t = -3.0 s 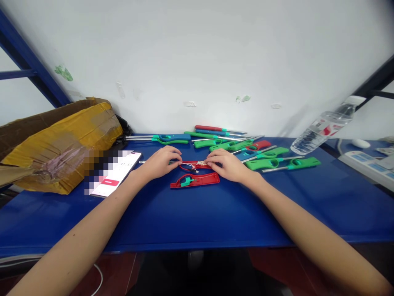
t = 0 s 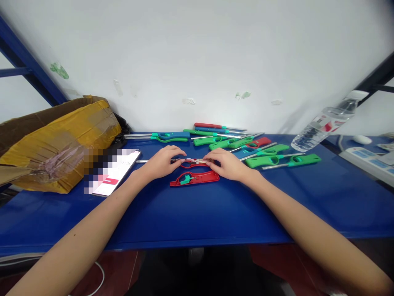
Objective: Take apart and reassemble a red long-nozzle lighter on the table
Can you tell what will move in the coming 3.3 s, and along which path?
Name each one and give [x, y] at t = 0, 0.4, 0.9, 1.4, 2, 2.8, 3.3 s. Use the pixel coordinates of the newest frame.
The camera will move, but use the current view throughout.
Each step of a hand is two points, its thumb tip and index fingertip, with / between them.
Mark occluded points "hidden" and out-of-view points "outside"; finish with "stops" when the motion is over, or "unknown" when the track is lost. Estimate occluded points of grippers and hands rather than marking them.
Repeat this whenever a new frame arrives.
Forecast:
small teal lighter trigger: [187, 179] [187, 179] [187, 178] [186, 167] [179, 151] [180, 152] [182, 152]
left hand: [184, 160]/[187, 157] [187, 165]/[185, 164] [190, 182]/[186, 183] [184, 168]/[183, 170] [178, 153]/[176, 155] [181, 154]/[177, 157] [181, 155]/[179, 156]
right hand: [208, 163]/[202, 162] [208, 164]/[202, 162] [208, 164]/[202, 163] [207, 165]/[202, 163] [200, 163]/[196, 160] [196, 154]/[193, 157] [197, 156]/[192, 158]

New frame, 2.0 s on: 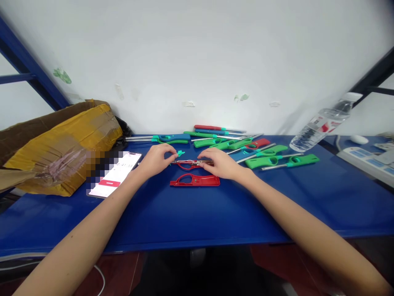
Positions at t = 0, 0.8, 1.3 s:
right hand: [201, 164]/[197, 161] [196, 156]/[194, 159] [198, 158]/[193, 159]

